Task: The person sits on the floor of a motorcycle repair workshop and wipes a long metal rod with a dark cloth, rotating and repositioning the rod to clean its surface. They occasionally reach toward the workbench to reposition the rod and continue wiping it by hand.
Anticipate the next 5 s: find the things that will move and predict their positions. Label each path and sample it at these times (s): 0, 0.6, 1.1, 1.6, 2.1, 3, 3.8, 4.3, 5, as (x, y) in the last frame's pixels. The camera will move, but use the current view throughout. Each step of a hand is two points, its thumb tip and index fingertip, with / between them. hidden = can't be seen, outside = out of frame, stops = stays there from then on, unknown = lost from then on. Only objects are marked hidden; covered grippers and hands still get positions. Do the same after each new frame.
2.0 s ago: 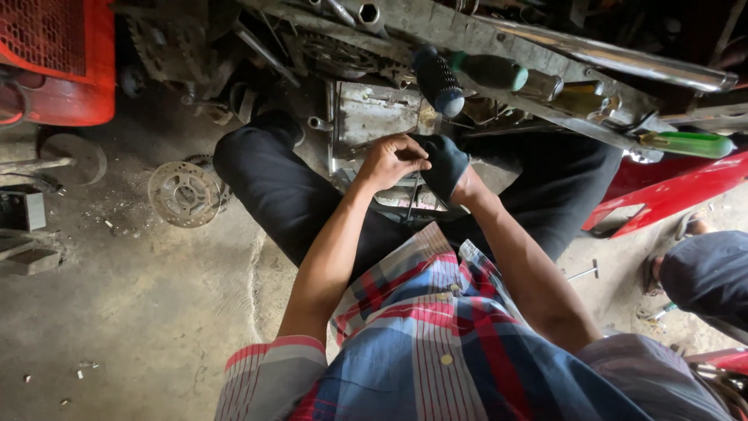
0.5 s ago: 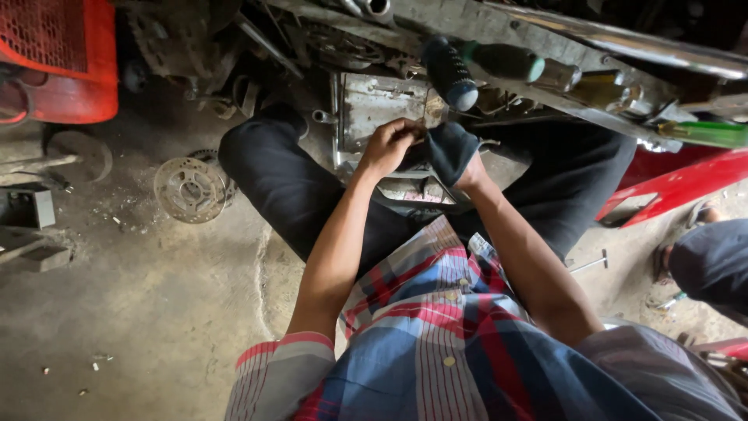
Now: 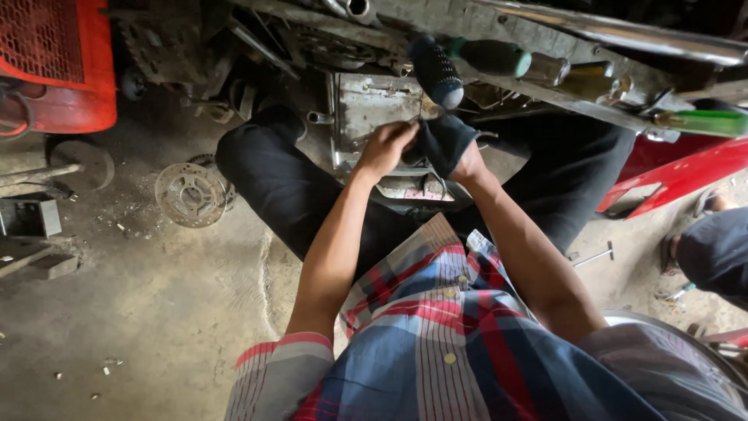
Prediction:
dark cloth: (444, 143) (434, 159) (428, 156) (423, 148) (429, 148) (435, 157) (435, 162) (444, 155) (432, 155)
long L-shaped metal rod (hex key): (430, 168) (388, 119) (355, 102) (388, 119) (388, 111) (410, 113) (416, 153) (435, 162) (425, 139)
thin L-shaped metal rod (hex key): (483, 136) (477, 146) (473, 147) (463, 143) (466, 143) (470, 143) (471, 141) (478, 139) (460, 143)
left hand: (416, 125)/(415, 143) (354, 100)/(365, 106) (358, 101)/(364, 101) (384, 107)/(393, 107) (391, 108)/(400, 109) (415, 121)/(417, 122) (412, 121)/(417, 108) (421, 133)/(419, 126) (422, 141)/(416, 138)
right hand: (421, 136)/(421, 136) (419, 147)/(416, 151) (410, 145)/(412, 149) (401, 146)/(403, 139) (408, 155)/(411, 143) (414, 163)/(412, 144) (425, 153)/(419, 152) (441, 142)/(433, 142) (424, 162)/(422, 146)

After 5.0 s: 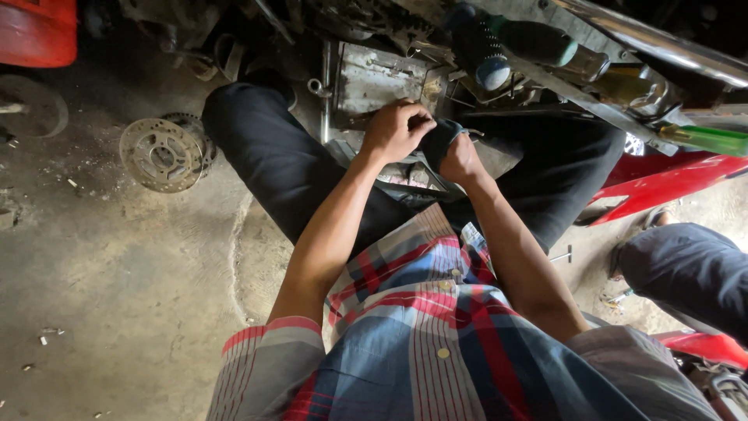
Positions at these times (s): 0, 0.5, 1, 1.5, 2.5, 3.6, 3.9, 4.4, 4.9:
dark cloth: (439, 141) (449, 147) (459, 154) (451, 158) (433, 155) (428, 160) (428, 160) (416, 149) (403, 166)
long L-shaped metal rod (hex key): (435, 124) (416, 128) (435, 111) (422, 123) (380, 144) (388, 151) (385, 145) (416, 173) (375, 136)
thin L-shaped metal rod (hex key): (470, 132) (488, 138) hidden hidden hidden hidden hidden hidden (415, 165)
left hand: (433, 125)/(426, 121) (412, 103)/(411, 111) (420, 86)/(434, 94) (412, 90)/(422, 102) (381, 120)/(385, 134) (391, 150)/(389, 145) (384, 149)/(379, 157) (421, 187)/(424, 168) (379, 125)/(379, 131)
right hand: (430, 148)/(431, 130) (454, 158)/(444, 142) (457, 161)/(454, 149) (451, 173)/(445, 160) (437, 150)/(429, 152) (435, 141)/(415, 146) (432, 142)/(417, 147) (414, 156)/(408, 148) (405, 184)/(399, 176)

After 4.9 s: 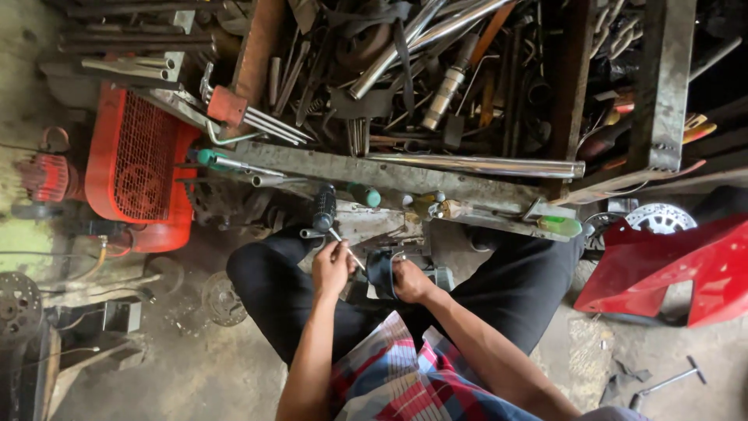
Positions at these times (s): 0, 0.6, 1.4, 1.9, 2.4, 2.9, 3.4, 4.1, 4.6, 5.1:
dark cloth: (381, 271) (384, 268) (391, 253) (402, 249) (409, 228) (405, 249) (414, 238) (407, 241) (409, 240) (403, 239)
long L-shaped metal rod (hex key): (349, 253) (365, 260) (374, 254) (379, 242) (379, 243) (374, 238) (380, 237) (373, 240) (378, 242) (379, 241)
thin L-shaped metal rod (hex key): (392, 269) hidden hidden (421, 233) (431, 229) stops
left hand: (349, 244)/(354, 248) (366, 262)/(367, 264) (374, 255)/(370, 258) (369, 252)/(369, 257) (373, 248)/(366, 256) (369, 247)/(365, 255) (371, 249)/(369, 257) (367, 250)/(369, 263) (369, 254)/(370, 269) (371, 254)/(373, 269)
right hand: (386, 286)/(379, 280) (379, 266)/(373, 266) (387, 258)/(387, 256) (404, 231)/(395, 238) (401, 237)/(400, 230) (409, 236)/(406, 247) (411, 227)/(404, 240) (405, 233)/(399, 235) (407, 229)/(400, 230) (405, 228)/(399, 226)

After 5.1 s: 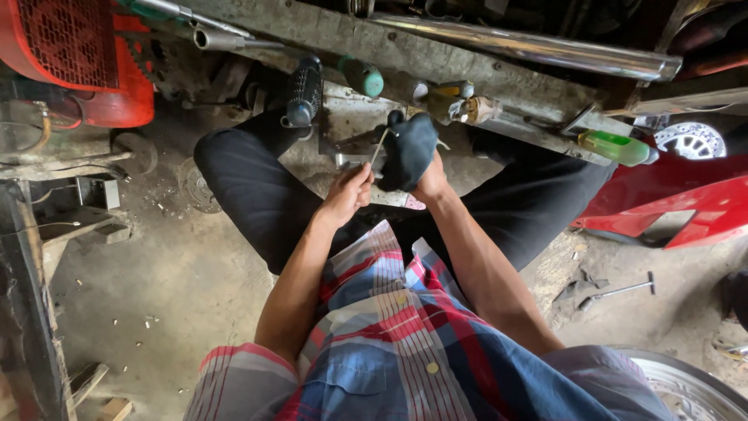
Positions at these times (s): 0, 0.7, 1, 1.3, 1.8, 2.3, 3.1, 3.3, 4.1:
dark cloth: (407, 151) (415, 145) (403, 154) (398, 158) (395, 158) (397, 149) (393, 156) (390, 163) (375, 174)
long L-shaped metal rod (hex key): (378, 152) (382, 157) (381, 161) (376, 162) (376, 154) (375, 166) (376, 156) (377, 162) (329, 165)
thin L-shaped metal rod (hex key): (441, 144) (445, 147) (438, 145) (426, 145) (423, 146) (416, 155) (402, 172) (398, 174) (388, 175)
left hand: (368, 167)/(369, 184) (370, 170)/(367, 189) (369, 167)/(370, 186) (366, 167)/(364, 179) (367, 163)/(368, 173) (372, 164)/(379, 175) (375, 160)/(371, 153) (376, 166)/(373, 158) (298, 142)/(308, 148)
right hand: (411, 138)/(403, 134) (407, 138)/(404, 137) (402, 142)/(398, 147) (398, 146)/(392, 144) (393, 148)/(386, 145) (395, 145)/(385, 142) (381, 156)/(379, 153) (377, 172)/(373, 164) (373, 181)/(369, 174)

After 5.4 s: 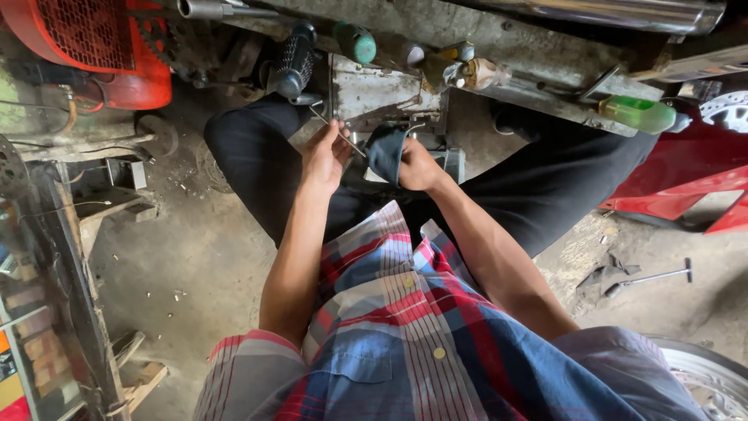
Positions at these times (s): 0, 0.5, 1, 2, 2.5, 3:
dark cloth: (386, 153) (383, 166) (382, 154) (385, 154) (387, 172) (397, 152)
long L-shaped metal rod (hex key): (341, 134) (339, 127) (356, 124) (373, 138) (359, 135) (407, 188)
left hand: (334, 123)/(338, 123) (341, 122)/(342, 112) (362, 128)/(357, 118) (362, 125)/(367, 120) (342, 113)/(340, 107) (378, 149)/(376, 137)
right hand: (378, 156)/(375, 163) (377, 173)/(376, 176) (377, 161)/(375, 161) (383, 156)/(378, 161) (381, 170)/(378, 176) (392, 141)/(387, 148)

